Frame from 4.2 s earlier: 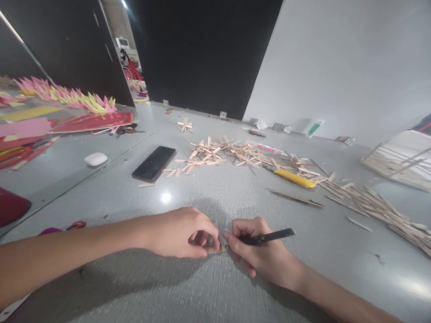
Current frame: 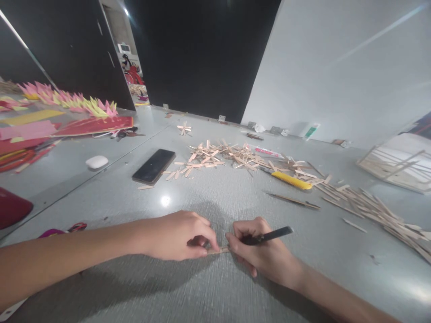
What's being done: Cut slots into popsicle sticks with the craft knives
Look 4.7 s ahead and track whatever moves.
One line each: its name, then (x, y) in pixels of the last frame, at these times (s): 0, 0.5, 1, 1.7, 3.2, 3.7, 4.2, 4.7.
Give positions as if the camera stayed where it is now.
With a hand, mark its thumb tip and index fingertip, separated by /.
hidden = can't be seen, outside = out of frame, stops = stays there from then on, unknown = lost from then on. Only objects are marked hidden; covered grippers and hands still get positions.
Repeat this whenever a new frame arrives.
black pen: (263, 238) (262, 237) (258, 242) (258, 242) (259, 237) (276, 215) (283, 209) (269, 221)
left hand: (203, 254)/(219, 258) (203, 253)/(217, 257) (204, 253)/(215, 259) (204, 253)/(213, 259) (203, 253)/(217, 257) (201, 252)/(216, 256) (202, 218)/(208, 226) (206, 242)/(210, 250)
right hand: (224, 239)/(245, 255) (224, 238)/(245, 256) (220, 240)/(239, 257) (220, 240)/(241, 256) (227, 240)/(244, 255) (232, 213)/(249, 234) (239, 204)/(255, 223) (244, 210)/(242, 208)

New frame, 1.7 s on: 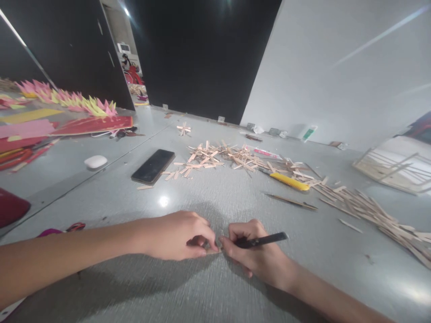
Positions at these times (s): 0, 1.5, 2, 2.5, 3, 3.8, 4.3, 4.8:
wooden popsicle stick: (218, 251) (220, 251) (220, 250) (219, 249) (219, 250) (221, 238) (214, 223) (213, 232)
black pen: (256, 242) (259, 238) (277, 215) (286, 209) (273, 222) (256, 219) (266, 225) (268, 227)
left hand: (203, 253)/(211, 259) (202, 253)/(216, 257) (200, 252)/(215, 256) (201, 218)/(207, 226) (205, 242)/(209, 250) (207, 220)/(209, 231) (209, 220)/(208, 228) (210, 220)/(209, 232)
right hand: (219, 240)/(239, 256) (225, 240)/(242, 255) (231, 213)/(248, 234) (238, 204)/(254, 223) (243, 210)/(240, 208) (253, 214)/(256, 207) (260, 218)/(264, 213) (261, 219)/(263, 211)

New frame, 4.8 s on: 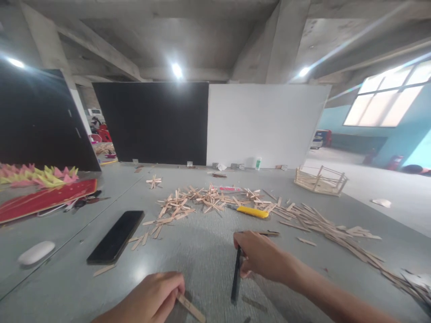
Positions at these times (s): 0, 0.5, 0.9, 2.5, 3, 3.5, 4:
wooden popsicle stick: (186, 304) (185, 276) (181, 262) (187, 292) stops
black pen: (237, 274) (236, 272) (237, 272) (222, 266) stops
yellow craft knife: (251, 212) (251, 212) (251, 212) hidden (233, 216) (226, 230) (227, 227)
left hand: (180, 288)/(182, 305) (182, 271)/(178, 287) (180, 266)/(176, 275) (181, 276)/(182, 292) (186, 279)/(183, 297) (184, 276)/(186, 294) (183, 285)/(186, 293)

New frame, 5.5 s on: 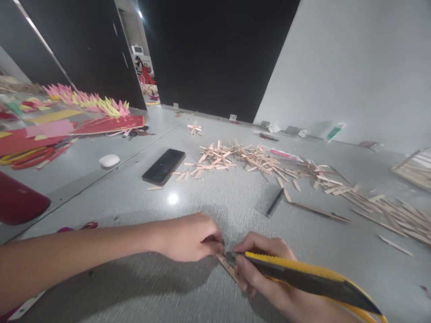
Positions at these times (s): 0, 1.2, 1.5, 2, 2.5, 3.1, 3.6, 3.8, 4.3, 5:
wooden popsicle stick: (226, 265) (230, 268) (230, 268) (231, 262) (229, 267) (231, 270) (231, 272) (231, 272) (232, 272) (232, 265)
yellow craft knife: (306, 280) (310, 286) (309, 286) (309, 284) (312, 288) (314, 294) (311, 302) (311, 304) (317, 304) (319, 291)
left hand: (219, 251)/(206, 257) (220, 248)/(207, 256) (220, 249)/(207, 256) (223, 246)/(212, 255) (221, 256)/(211, 268) (222, 259)/(212, 268) stops
right hand: (233, 256)/(237, 267) (238, 257)/(237, 270) (239, 257)/(234, 265) (238, 257)/(233, 264) (235, 257)/(238, 274) (237, 257)/(250, 283) (238, 264)/(252, 284) (238, 264)/(252, 285) (240, 265)/(254, 289) (239, 256)/(243, 274)

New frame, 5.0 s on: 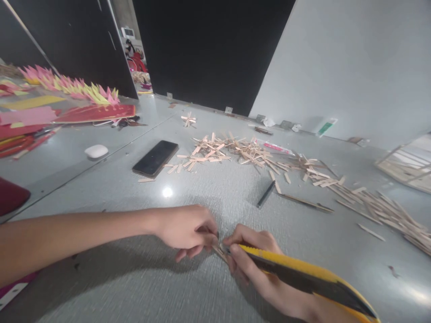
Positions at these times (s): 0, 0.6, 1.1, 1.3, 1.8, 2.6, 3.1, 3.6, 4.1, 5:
wooden popsicle stick: (222, 254) (222, 254) (221, 253) (221, 254) (221, 254) (218, 189) (217, 194) (217, 196) (218, 220) (229, 244)
yellow craft knife: (302, 275) (302, 273) (301, 273) (301, 277) (295, 285) (301, 269) (279, 261) (275, 260) (283, 263) (292, 262)
left hand: (214, 247)/(204, 254) (215, 246)/(204, 254) (215, 247)/(204, 253) (217, 247)/(202, 253) (215, 244)/(203, 253) (222, 197)/(216, 214) (214, 215)/(224, 186) (214, 219)/(224, 187) (232, 229)/(220, 231) (221, 231)/(223, 240)
right hand: (228, 246)/(232, 262) (228, 246)/(231, 261) (228, 245)/(233, 262) (227, 246)/(234, 266) (230, 248)/(239, 268) (253, 226)/(247, 226) (243, 235)/(240, 235) (241, 235)/(237, 236) (246, 229)/(241, 231) unknown

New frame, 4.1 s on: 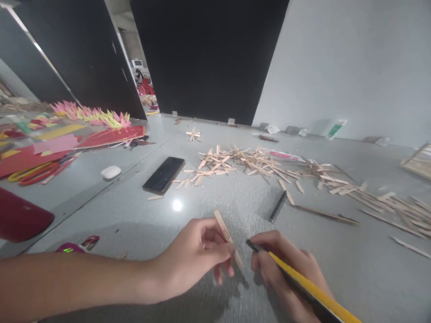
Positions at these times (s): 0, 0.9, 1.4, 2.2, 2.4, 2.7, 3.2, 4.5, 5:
wooden popsicle stick: (228, 239) (242, 264) (240, 259) (241, 262) (241, 262) (241, 261) (241, 262) hidden hidden
yellow craft knife: (304, 289) (314, 287) (319, 286) (311, 303) (317, 304) (321, 303) (324, 299) hidden hidden
left hand: (243, 248)/(231, 251) (233, 249)/(236, 260) (232, 253)/(235, 262) (222, 274)/(233, 250) (223, 270)/(233, 249) (221, 268)/(234, 247) (223, 267)/(232, 248) (225, 280)/(232, 258) (221, 275)/(230, 259)

